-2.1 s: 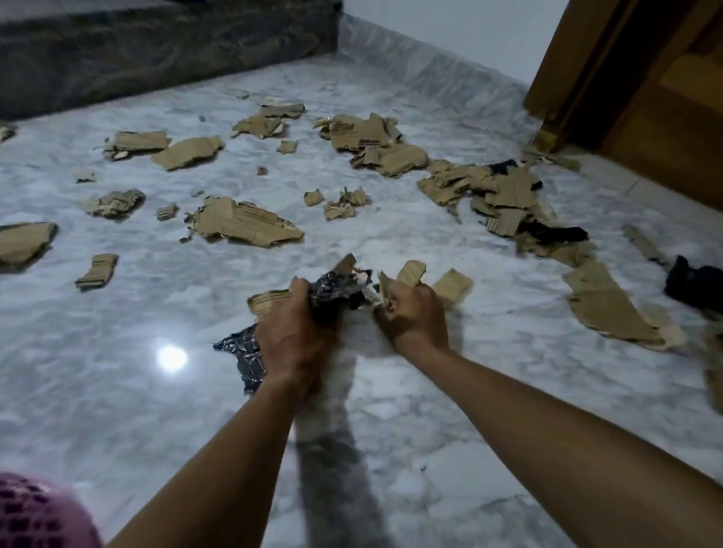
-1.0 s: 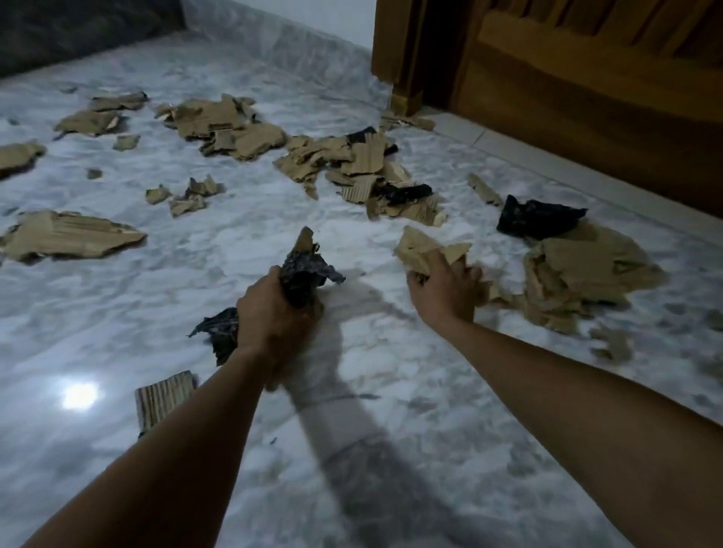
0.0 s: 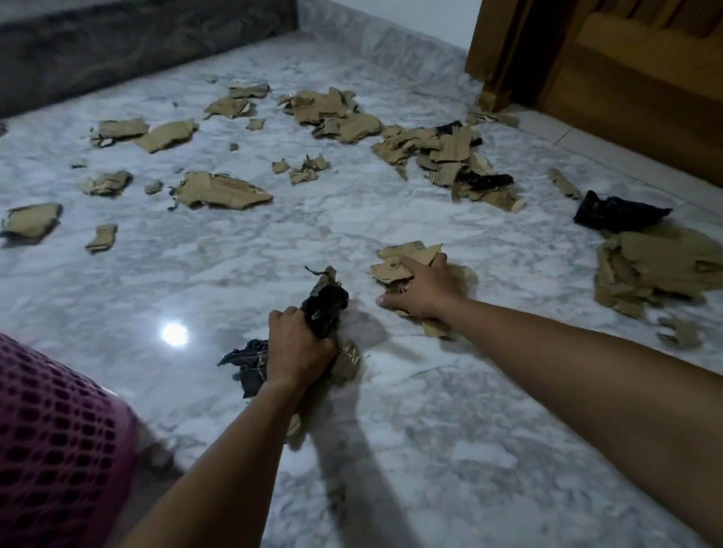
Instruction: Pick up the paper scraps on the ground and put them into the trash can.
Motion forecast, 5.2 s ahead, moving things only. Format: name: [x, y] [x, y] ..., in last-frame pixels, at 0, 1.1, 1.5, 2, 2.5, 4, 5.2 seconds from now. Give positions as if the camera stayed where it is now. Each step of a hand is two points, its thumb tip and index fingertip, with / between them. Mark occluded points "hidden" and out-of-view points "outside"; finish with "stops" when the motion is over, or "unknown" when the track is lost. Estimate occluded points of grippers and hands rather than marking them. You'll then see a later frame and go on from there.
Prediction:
black plastic wrapper bunched with cardboard: [311, 328] [174, 245] hidden hidden hidden hidden hidden
handful of torn cardboard scraps: [407, 269] [343, 107] hidden hidden hidden hidden hidden
large crumpled brown paper: [657, 268] [657, 268] [657, 268] [657, 268] [657, 268] [657, 268] [700, 309]
left hand: [328, 333]/[315, 335] [218, 206]/[199, 192] unknown
right hand: [378, 299]/[402, 260] [318, 127]/[319, 132] unknown

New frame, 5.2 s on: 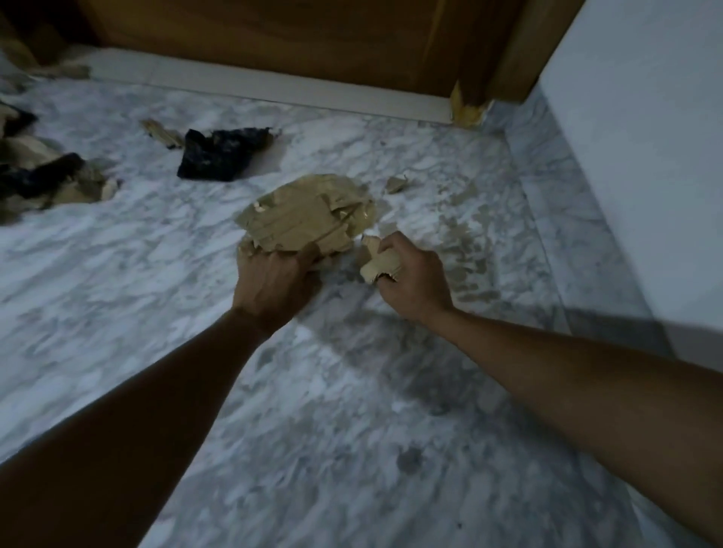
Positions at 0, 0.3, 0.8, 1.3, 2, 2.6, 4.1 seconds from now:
large crumpled brown paper: [305, 220] [306, 229] [314, 225] [317, 250] [270, 305] [313, 249] [292, 291]
small wad of brown paper scraps: [378, 260] [391, 213] [377, 208] [369, 232] [309, 285] [452, 224] [401, 253]
left hand: [316, 272]/[312, 258] [304, 215]/[292, 218] [344, 236]/[312, 186] [337, 248]/[325, 244] [300, 352]/[268, 266] [333, 249]/[308, 256] [302, 305]/[284, 300]
right hand: [379, 274]/[381, 251] [406, 199]/[411, 213] [359, 218]/[387, 174] [362, 252]/[376, 251] [315, 295]/[340, 292] [436, 229]/[444, 220] [414, 262]/[412, 259]

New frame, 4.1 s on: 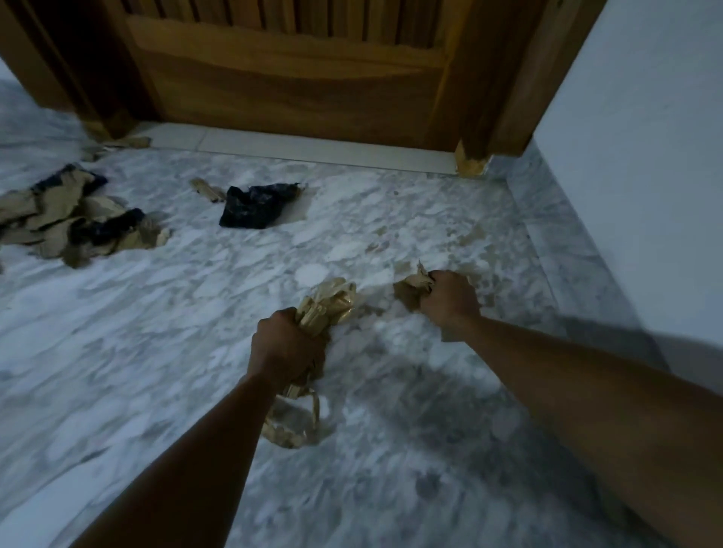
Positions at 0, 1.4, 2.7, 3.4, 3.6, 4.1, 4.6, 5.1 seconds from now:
large crumpled brown paper: [316, 322] [233, 318] hidden hidden hidden hidden hidden hidden
small wad of brown paper scraps: [413, 287] [310, 275] hidden hidden hidden hidden hidden hidden
crumpled black plastic with scraps: [256, 205] [256, 205] [256, 205] [256, 205] [256, 205] [256, 205] [219, 220] [177, 205]
bunch of cardboard scraps with black tape: [85, 220] [85, 220] [85, 220] [85, 220] [85, 220] [85, 220] [87, 218] [47, 217]
left hand: [325, 335]/[309, 331] [260, 330]/[233, 327] unknown
right hand: [425, 296]/[424, 294] [319, 286]/[318, 273] unknown

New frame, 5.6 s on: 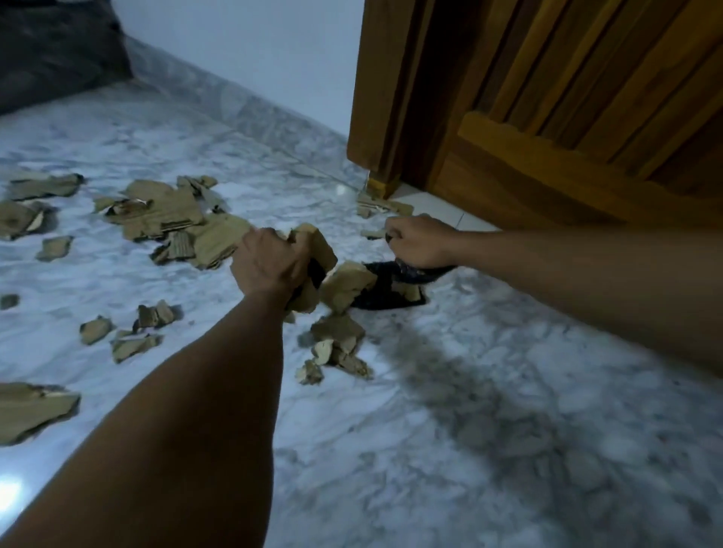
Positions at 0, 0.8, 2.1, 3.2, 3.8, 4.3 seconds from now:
crumpled black plastic with scraps: [416, 266] [361, 279] [342, 323] [145, 296] [110, 327] [64, 359]
bunch of cardboard scraps with black tape: [305, 266] [284, 275] [201, 287] outside [45, 377] outside
large flat cardboard piece: [32, 410] [32, 410] [32, 410] hidden [6, 431] outside
left hand: [300, 229]/[282, 258] [320, 260]/[293, 242] [244, 281]/[226, 260] [19, 355]/outside outside outside
right hand: [390, 240]/[398, 246] [340, 265]/[338, 249] [326, 330]/[298, 305] [142, 289]/[119, 262] [96, 329]/[81, 314] [55, 368]/[2, 376]

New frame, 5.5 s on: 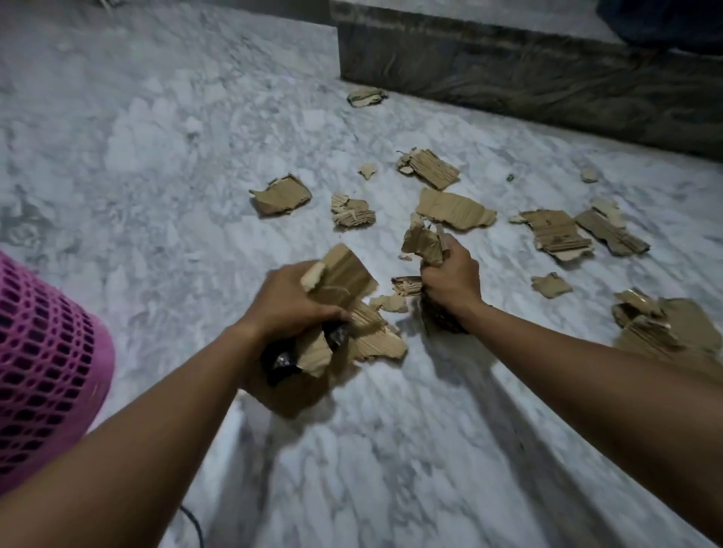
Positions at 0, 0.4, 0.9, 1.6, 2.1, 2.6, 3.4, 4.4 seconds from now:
crumpled black plastic with scraps: [435, 277] [431, 319] [414, 282] [413, 257] [427, 215] [412, 294] hidden hidden
bunch of cardboard scraps with black tape: [319, 322] [324, 342] [307, 256] [339, 226] [299, 225] [314, 325] hidden hidden
large flat cardboard piece: [291, 390] [297, 400] [299, 315] [323, 267] [286, 263] [301, 384] outside hidden
oblong cardboard piece: [455, 210] [455, 210] [455, 210] [455, 210] [456, 195] hidden hidden hidden
squarish cardboard piece: [280, 195] [280, 195] [280, 195] [280, 195] [252, 217] hidden hidden hidden
left hand: [350, 317]/[336, 279] [357, 337]/[335, 313] [331, 235]/[312, 222] [355, 208]/[344, 190] [324, 206]/[295, 194] [336, 291]/[318, 278] unknown
right hand: [428, 267]/[426, 247] [388, 321]/[382, 278] [398, 286]/[402, 265] [399, 255]/[401, 237] [394, 211]/[407, 186] [397, 293]/[398, 281] unknown

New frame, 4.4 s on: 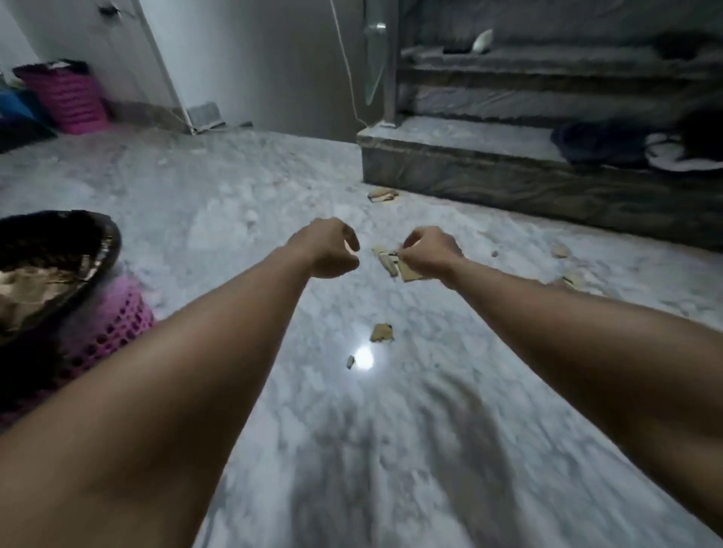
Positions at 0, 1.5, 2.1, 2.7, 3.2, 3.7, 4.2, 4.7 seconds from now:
stack of torn cardboard pieces: hidden [633, 388] [597, 394] [589, 375] [604, 380] [578, 395] [511, 381] [521, 390]
ribbed cardboard scraps: [527, 295] [527, 295] [527, 295] [526, 292] [528, 298] [477, 308] [410, 367] [424, 334]
left hand: [357, 260]/[360, 250] [526, 349]/[526, 348] [534, 340]/[531, 342] [555, 289]/[557, 289] [578, 315]/[571, 304] [518, 303]/[499, 306] [444, 375]/[444, 361] [450, 328]/[447, 327]
right hand: [403, 253]/[400, 252] [623, 378]/[634, 373] [578, 374]/[593, 370] [572, 372]/[583, 355] [580, 349]/[601, 337] [564, 380]/[574, 374] [503, 356]/[500, 355] [513, 360]/[510, 350]

